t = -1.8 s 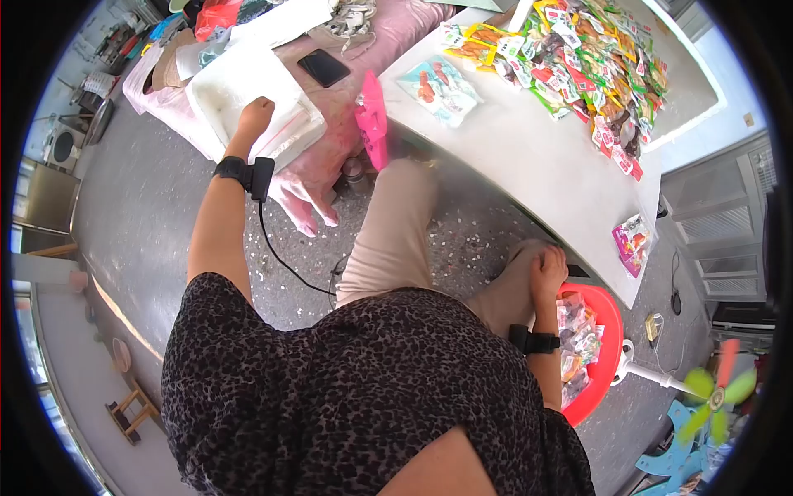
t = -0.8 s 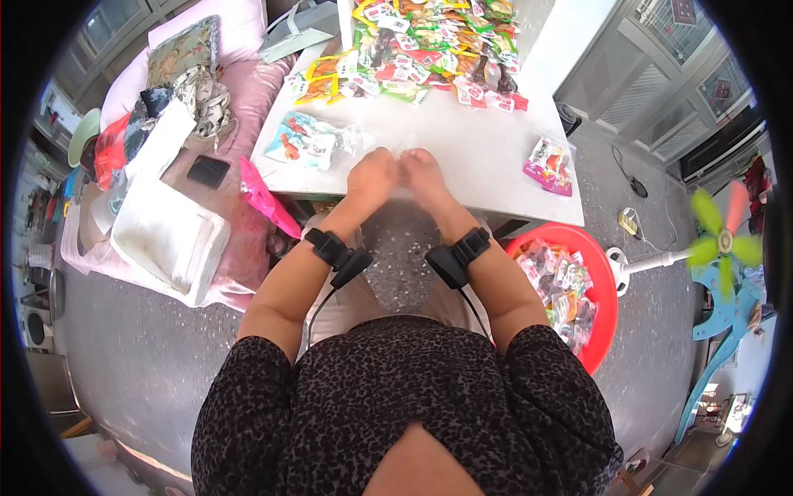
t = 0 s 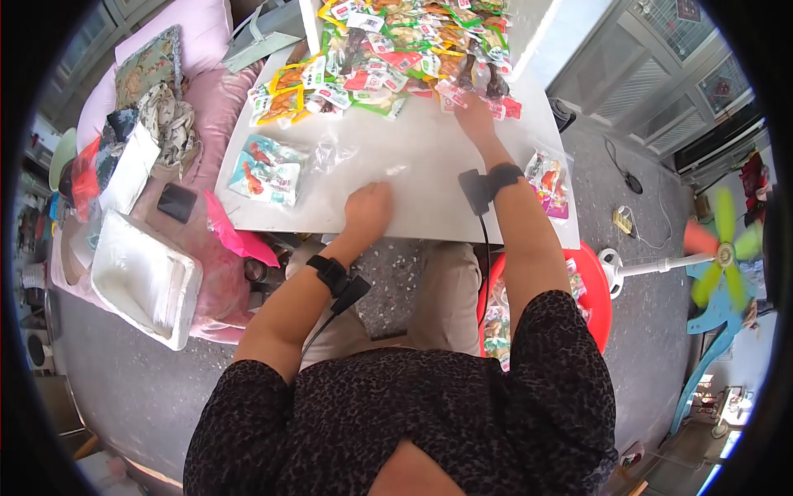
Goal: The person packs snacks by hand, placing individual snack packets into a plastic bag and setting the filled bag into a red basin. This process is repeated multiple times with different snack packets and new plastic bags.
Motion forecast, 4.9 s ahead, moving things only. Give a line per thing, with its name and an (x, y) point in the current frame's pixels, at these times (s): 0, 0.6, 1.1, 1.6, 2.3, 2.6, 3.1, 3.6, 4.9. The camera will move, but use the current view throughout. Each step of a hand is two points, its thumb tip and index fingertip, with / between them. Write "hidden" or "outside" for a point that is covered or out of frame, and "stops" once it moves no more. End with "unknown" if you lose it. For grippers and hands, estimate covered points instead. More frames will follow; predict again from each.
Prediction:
clear plastic bag: (353, 162) (350, 161) (343, 167) (340, 171) (373, 180) (379, 183) (373, 200) (375, 185) (371, 186)
dark snack in clear packet: (462, 81) (458, 87) (463, 156) (464, 161) (456, 202) (444, 198) (395, 182) (385, 170) (387, 173)
dark snack in clear packet: (498, 88) (498, 88) (498, 88) (498, 88) (498, 88) (498, 88) (498, 88) (498, 88) (503, 129)
left hand: (388, 195)/(384, 195) (387, 196)/(384, 195) (388, 196)/(384, 195) (389, 196)/(385, 196) (407, 198)/(403, 198) (427, 210)/(423, 209) (436, 218)/(431, 215) (428, 211)/(424, 210) (422, 215)/(420, 213)
right hand: (456, 108)/(462, 101) (458, 106)/(461, 100) (487, 188)/(485, 180) (484, 188)/(499, 180) (490, 218)/(492, 206) (472, 213)/(475, 199) (435, 210)/(449, 197) (434, 203)/(429, 200) (518, 138)/(519, 136)

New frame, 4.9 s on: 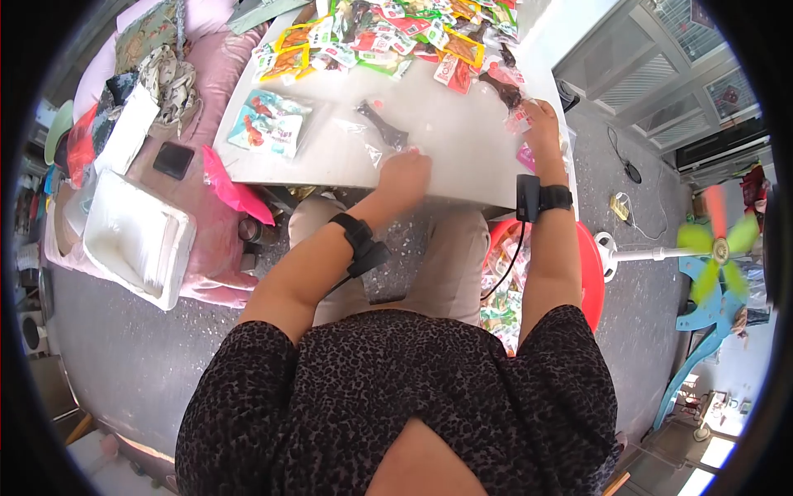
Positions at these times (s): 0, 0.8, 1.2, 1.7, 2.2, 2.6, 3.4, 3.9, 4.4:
clear plastic bag: (374, 139) (390, 155) (394, 153) (389, 147) (388, 143) (395, 131) (390, 133) (390, 135) (397, 145)
dark snack in clear packet: (389, 131) (397, 146) (383, 136) hidden hidden hidden hidden hidden hidden
dark snack in clear packet: (508, 95) (472, 191) (420, 157) (402, 151) hidden hidden hidden hidden hidden
dark snack in clear packet: (507, 55) (507, 55) (507, 55) (507, 55) (507, 55) (507, 54) (504, 56) (507, 99) (487, 214)
red snack packet: (503, 74) (503, 74) (503, 74) (503, 74) (503, 74) (503, 74) (487, 99) (460, 112) (460, 112)
left hand: (424, 170)/(421, 169) (454, 174)/(447, 173) (454, 178)/(447, 178) (450, 171)/(448, 168) (438, 177)/(435, 176) (437, 178)/(439, 168) (433, 180)/(431, 176) (430, 170)/(431, 164) (438, 175)/(435, 170)
right hand: (523, 104)/(523, 103) (485, 182)/(484, 177) (459, 171)/(458, 171) (447, 161)/(441, 158) (513, 93)/(513, 94) (508, 64)/(526, 68) (500, 75)/(505, 69) (522, 98)/(520, 85) (504, 207)/(499, 192)

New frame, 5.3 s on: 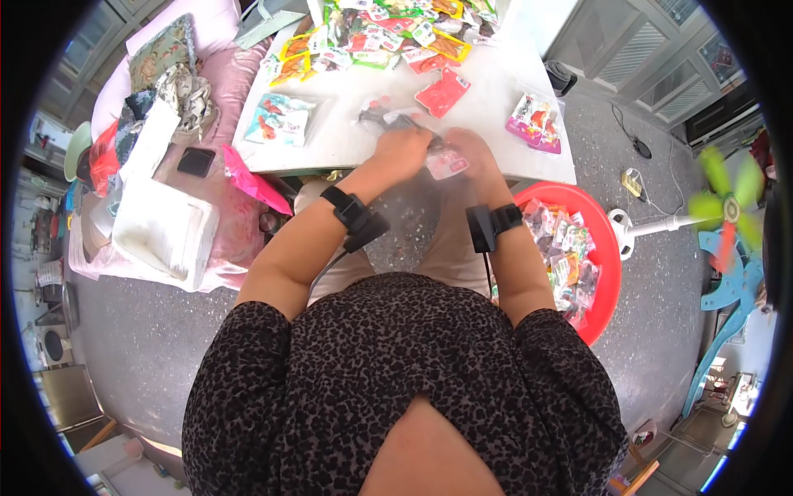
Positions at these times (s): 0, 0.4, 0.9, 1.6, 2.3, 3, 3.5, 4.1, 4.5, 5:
clear plastic bag: (387, 118) (389, 119) (389, 117) (388, 113) (401, 111) (394, 139) (411, 157) (394, 222) (452, 224) (580, 295)
dark snack in clear packet: (437, 149) (430, 150) (407, 120) hidden hidden hidden hidden hidden hidden hidden
left hand: (422, 146)/(420, 142) (418, 146)/(418, 142) (422, 145)/(421, 138) (419, 148)/(421, 135) (390, 124)/(399, 114) (351, 112)/(360, 108) (382, 143)/(378, 140) (400, 203)/(390, 199) (448, 211)/(445, 206) (419, 213)/(417, 213)
right hand: (450, 135)/(447, 130) (449, 167)/(455, 156) (434, 132)/(441, 126) (423, 139)/(423, 137) (455, 134)/(465, 111) (421, 107)/(422, 110) (423, 117)/(425, 119) (417, 208)/(423, 202) (501, 225)/(504, 221) (591, 300)/(592, 305)

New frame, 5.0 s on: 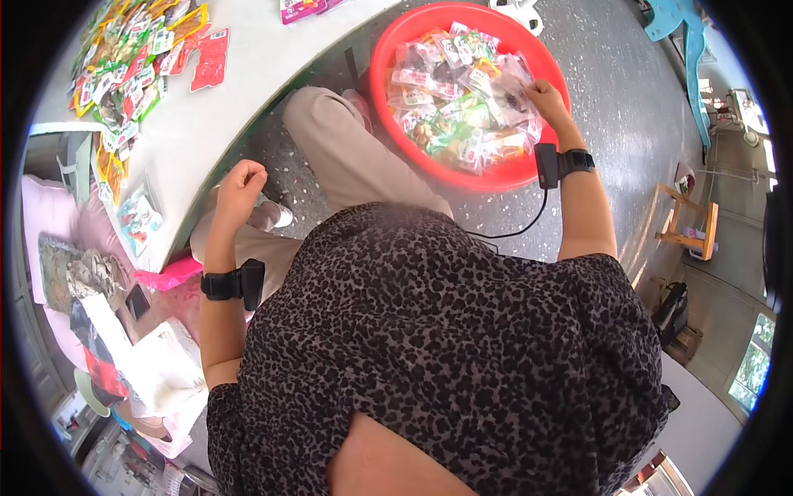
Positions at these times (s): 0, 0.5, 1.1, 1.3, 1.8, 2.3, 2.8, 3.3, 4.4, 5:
clear plastic bag: hidden hidden hidden hidden hidden (171, 367) (129, 342) (156, 186) (167, 166) (160, 175)
left hand: (262, 174)/(263, 175) (257, 201)/(257, 201) (216, 240)/(216, 239) (180, 269)/(180, 265) (172, 366)/(166, 373) (169, 366)/(171, 365) (135, 345)/(136, 341) (175, 187)/(177, 186) (188, 159)/(189, 162) (189, 156)/(189, 158)
right hand: (523, 90)/(529, 94) (506, 144)/(509, 144) (423, 130)/(423, 129) (365, 97)/(364, 95) (279, 129)/(270, 120) (277, 134)/(270, 129) (254, 135)/(251, 129) (167, 179)/(171, 180) (201, 88)/(198, 72) (219, 43)/(214, 47)

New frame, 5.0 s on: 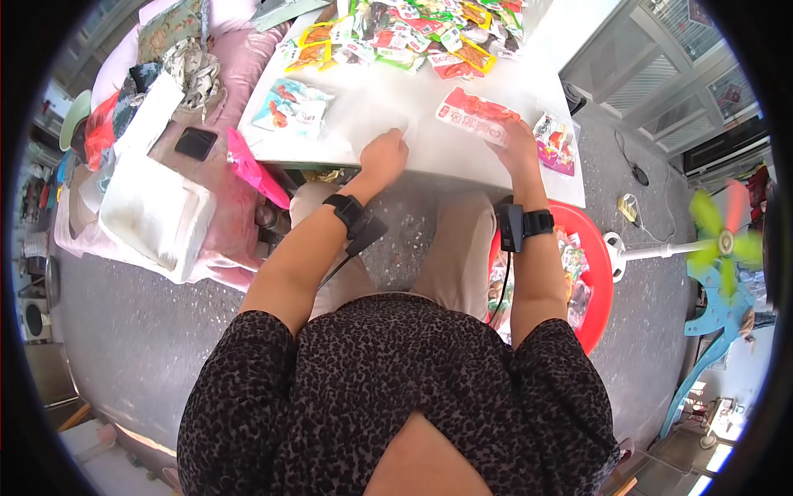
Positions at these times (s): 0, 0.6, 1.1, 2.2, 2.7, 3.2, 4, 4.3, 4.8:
clear plastic bag: (367, 119) (373, 118) (374, 126) (378, 123) (380, 127) (379, 132) (391, 150) (402, 130) (387, 124)
red snack packet: (477, 117) (463, 148) (449, 130) (447, 144) (450, 150) (480, 162) (403, 152) (415, 129) (399, 119)
left hand: (402, 141)/(396, 141) (406, 141)/(401, 141) (411, 148)/(409, 143) (411, 146)/(407, 145) (413, 148)/(408, 145) (417, 151)/(412, 149) (449, 155)/(441, 156) (443, 156)/(436, 158) (429, 154)/(428, 145)
right hand: (509, 119)/(501, 115) (484, 123)/(481, 122) (463, 97)/(476, 93) (459, 150)/(476, 147) (463, 188)/(451, 185) (499, 184)/(505, 189) (447, 159)/(452, 167) (440, 153)/(439, 155) (457, 129)/(459, 127)

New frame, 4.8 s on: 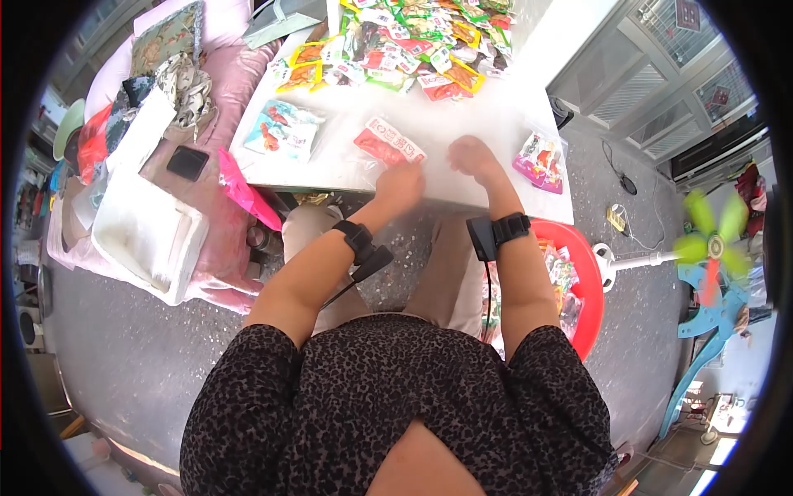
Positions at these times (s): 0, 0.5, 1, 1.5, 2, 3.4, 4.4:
red snack packet: (441, 87) (438, 82) (437, 113) (437, 149) (443, 153) (429, 169) (407, 143)
left hand: (419, 178)/(418, 169) (415, 177)/(417, 165) (416, 176)/(414, 173) (414, 175)/(412, 175) (416, 176)/(411, 176) (438, 175)/(433, 173) (438, 174)/(434, 175)
right hand: (447, 153)/(448, 150) (435, 97)/(437, 89) (458, 137)/(461, 135) (453, 143)/(451, 119) (462, 142)/(478, 136) (460, 179)/(461, 180) (428, 182)/(423, 179)

